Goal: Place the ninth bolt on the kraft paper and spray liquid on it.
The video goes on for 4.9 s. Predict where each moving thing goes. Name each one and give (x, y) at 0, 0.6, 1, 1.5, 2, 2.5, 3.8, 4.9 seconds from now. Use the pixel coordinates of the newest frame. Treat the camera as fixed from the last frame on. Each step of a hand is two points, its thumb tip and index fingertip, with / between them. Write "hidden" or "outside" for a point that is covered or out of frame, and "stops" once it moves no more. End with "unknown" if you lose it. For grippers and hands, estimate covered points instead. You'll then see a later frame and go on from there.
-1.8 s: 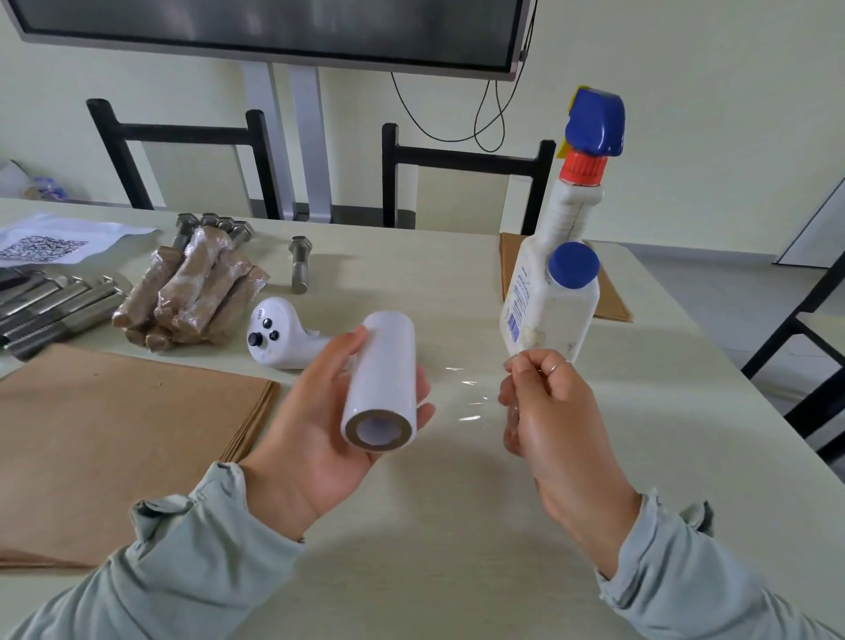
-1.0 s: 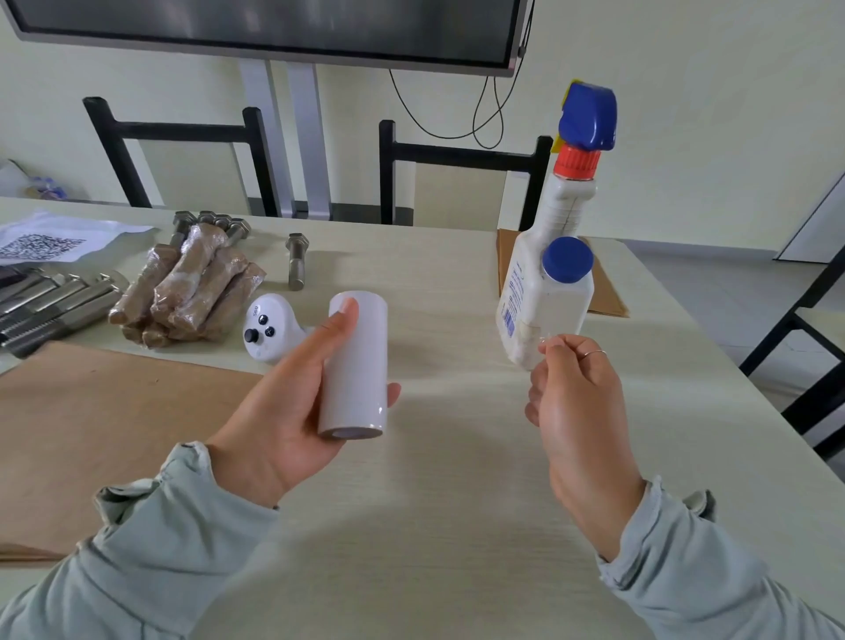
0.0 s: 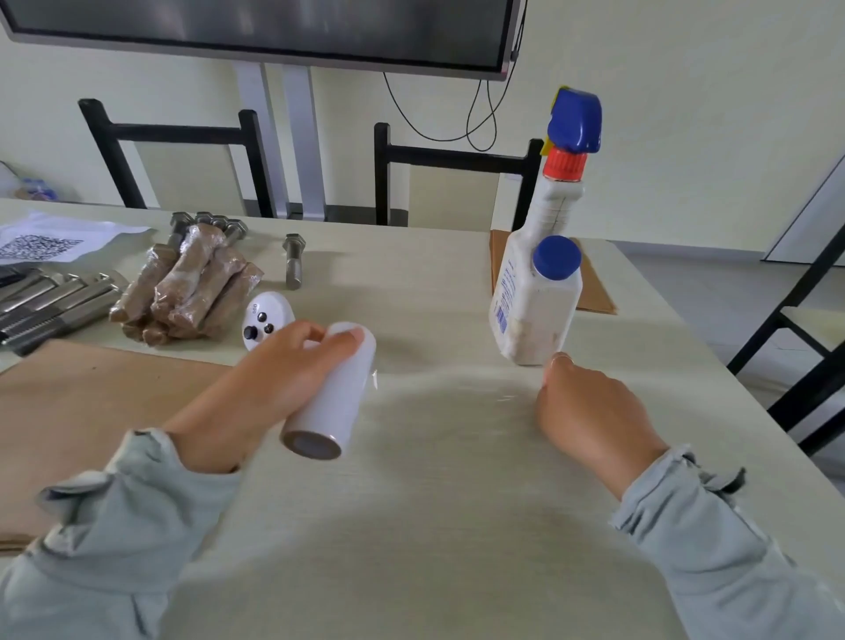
white roll of clear plastic film: (331, 392) (369, 431) (368, 431) (370, 432) (368, 434) (381, 434) hidden (283, 452)
brown kraft paper sheet: (86, 422) (86, 422) (86, 422) (86, 422) (86, 422) (86, 422) (86, 422) (66, 445)
left hand: (360, 328)/(349, 343) (399, 366)/(358, 358) (396, 364)/(356, 362) (398, 368)/(356, 372) (404, 374)/(357, 382) (405, 366)/(390, 387) (413, 433)/(389, 336) (167, 453)/(168, 362)
right hand: (562, 382)/(556, 370) (618, 353)/(611, 371) (545, 430)/(540, 389) (582, 437)/(570, 436) (576, 432)/(576, 419) (626, 433)/(572, 424) (525, 455)/(538, 373) (522, 457)/(538, 376)

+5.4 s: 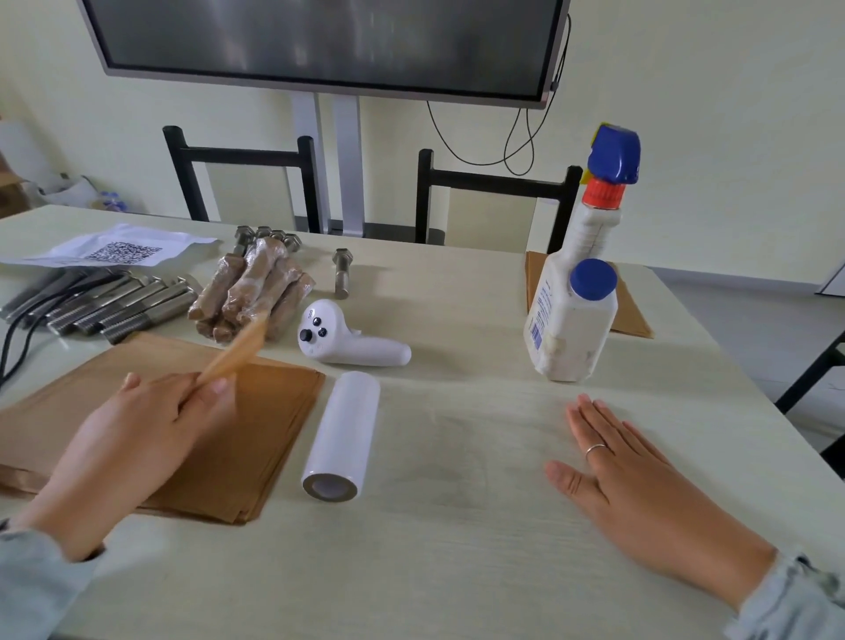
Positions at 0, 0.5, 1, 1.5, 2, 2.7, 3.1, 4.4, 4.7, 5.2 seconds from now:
brown kraft paper sheet: (218, 369) (472, 463) (491, 455) (487, 487) (516, 478) (485, 471) (490, 467) (537, 471) (531, 473) (519, 472)
left hand: (222, 378)/(217, 399) (611, 435)/(543, 429) (467, 433)/(425, 387) (427, 441)/(412, 433) (388, 445)/(389, 432) (494, 557)/(469, 524) (459, 471)/(422, 436) (504, 510)/(481, 476) (485, 503)/(452, 504) (466, 514)/(432, 504)
right hand: (556, 466)/(575, 390) (561, 459)/(556, 385) (596, 421)/(567, 391) (550, 457)/(558, 432) (582, 396)/(538, 415) (552, 400)/(525, 374) (554, 464)/(522, 408) (647, 435)/(620, 411) (631, 437)/(596, 430) (630, 449)/(605, 454)

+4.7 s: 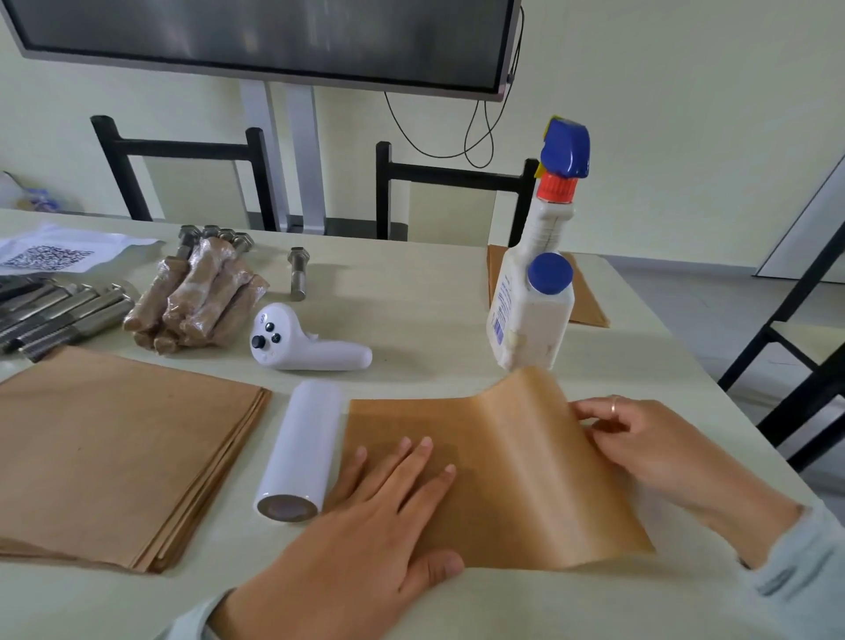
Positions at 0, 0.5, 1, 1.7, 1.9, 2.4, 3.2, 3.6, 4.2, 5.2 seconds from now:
white roll of clear plastic film: (302, 449) (277, 447) (274, 416) stops
brown kraft paper sheet: (495, 472) (483, 472) (472, 479) (471, 485) (476, 484) (464, 488) stops
steel hex bolt: (298, 273) (298, 273) (298, 273) (298, 273) (298, 273) (297, 282) (410, 230) (465, 360) (449, 452) (440, 466)
left hand: (450, 508)/(419, 508) (431, 520)/(398, 510) (429, 532)/(399, 516) (455, 524)/(452, 442) (443, 501)/(457, 432) (306, 250)/(296, 263) (420, 246)/(422, 228) (505, 389)/(480, 366) (444, 471)/(440, 445) (457, 369)/(403, 411)
right hand: (591, 428)/(557, 424) (590, 440)/(567, 447) (603, 451)/(601, 449) (528, 508)/(499, 428) (534, 485)/(530, 406) (478, 405)/(457, 405) (499, 372)/(486, 336) (483, 411)/(474, 379) (467, 464)/(451, 437) (507, 206)/(517, 197)

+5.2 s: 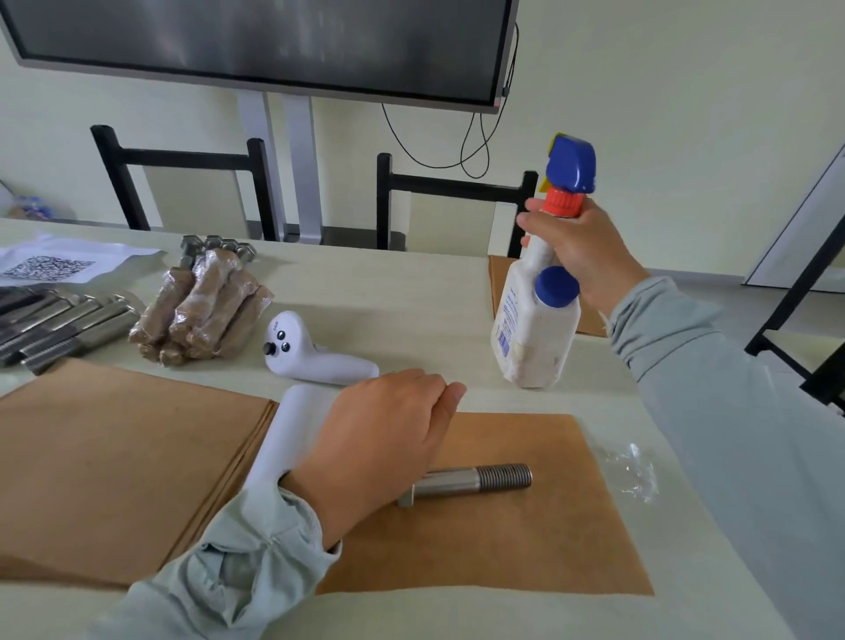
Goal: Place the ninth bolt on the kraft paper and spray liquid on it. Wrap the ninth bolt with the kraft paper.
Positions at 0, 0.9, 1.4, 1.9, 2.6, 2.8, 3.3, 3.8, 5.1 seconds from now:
brown kraft paper sheet: (478, 501) (478, 501) (478, 501) (478, 501) (483, 495) (470, 491) (450, 463) (444, 456) (457, 460)
white spray bottle with blue nozzle: (541, 285) (701, 581) (706, 504) (577, 289) (564, 292) stops
left hand: (472, 381)/(419, 424) (424, 347)/(391, 398) (440, 366)/(401, 403) (424, 612)/(489, 414) (449, 558)/(475, 429) (445, 555)/(471, 423) (423, 534)/(426, 445) (428, 425)/(411, 434) (426, 472)/(416, 490)
right hand: (514, 220)/(523, 210) (516, 466)/(566, 512) (567, 357)/(585, 418) (570, 161)/(571, 202) (578, 335)/(593, 315) outside/(443, 533) (475, 470)/(489, 484) (447, 441)/(454, 446) (461, 441)/(438, 422)

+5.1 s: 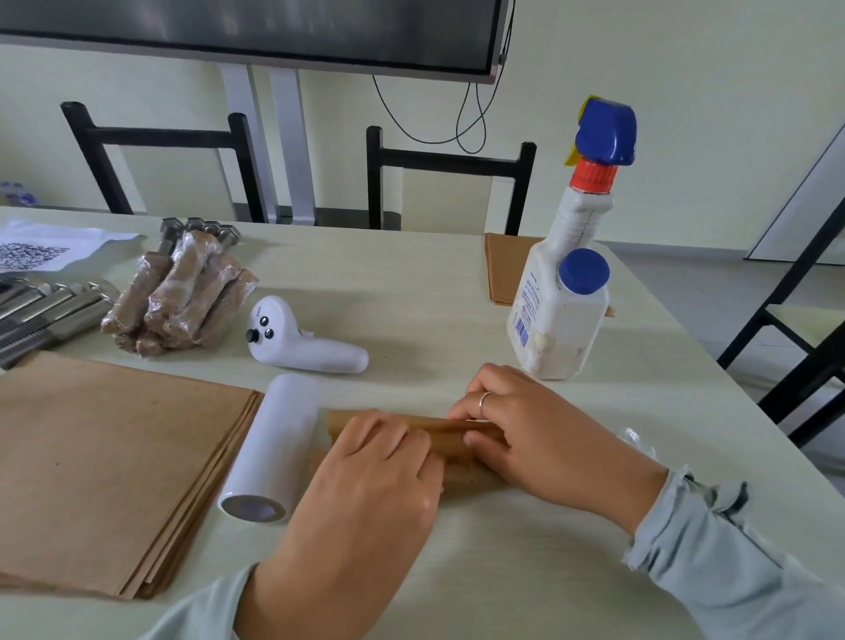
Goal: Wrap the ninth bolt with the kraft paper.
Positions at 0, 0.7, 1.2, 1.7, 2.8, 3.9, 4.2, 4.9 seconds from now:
brown kraft paper sheet: (452, 450) (460, 455) (461, 467) (457, 480) (478, 430) (496, 452) (498, 456) (489, 460)
left hand: (419, 464)/(409, 483) (410, 470)/(407, 477) (402, 448)/(407, 458) (395, 542)/(387, 529) (443, 433)/(416, 416) (432, 483)/(444, 451) (424, 474)/(472, 440) (432, 500)/(477, 457)
right hand: (456, 430)/(432, 410) (482, 419)/(476, 422) (442, 490)/(433, 474) (484, 480)/(498, 497) (446, 456)/(431, 391) (535, 439)/(509, 437) (523, 442)/(547, 462) (503, 445)/(509, 426)

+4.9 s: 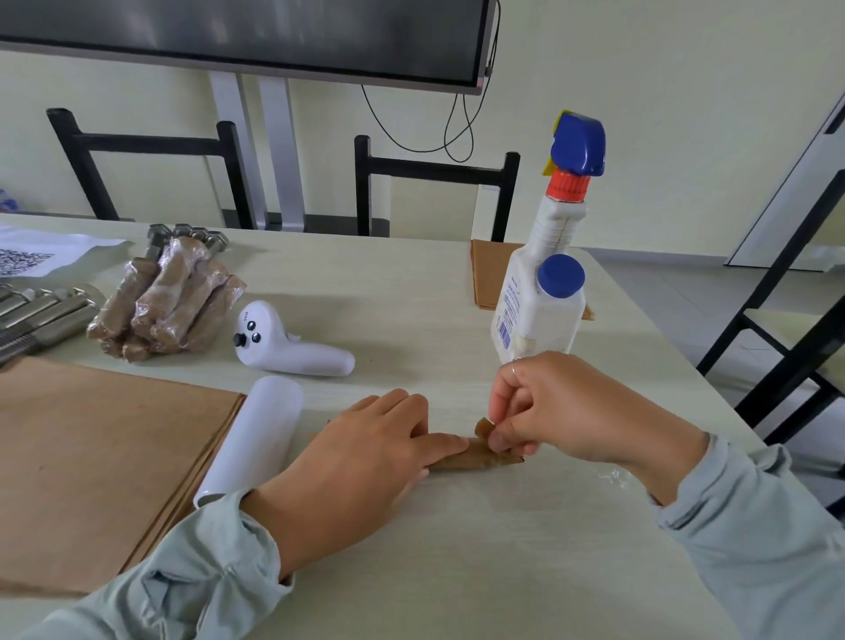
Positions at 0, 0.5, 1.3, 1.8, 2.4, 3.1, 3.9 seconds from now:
brown kraft paper sheet: (469, 457) (463, 459) (427, 458) stops
left hand: (415, 498)/(458, 455) (414, 491)/(457, 454) (383, 450)/(408, 426) (381, 455)/(390, 433) (375, 450)/(378, 443) (372, 460)/(373, 455) (349, 424)/(382, 426)
right hand: (483, 443)/(489, 424) (492, 440)/(460, 448) (482, 431)/(441, 443) (485, 435)/(444, 447) (479, 431)/(434, 435) (476, 439)/(437, 438) (470, 434)/(443, 446)

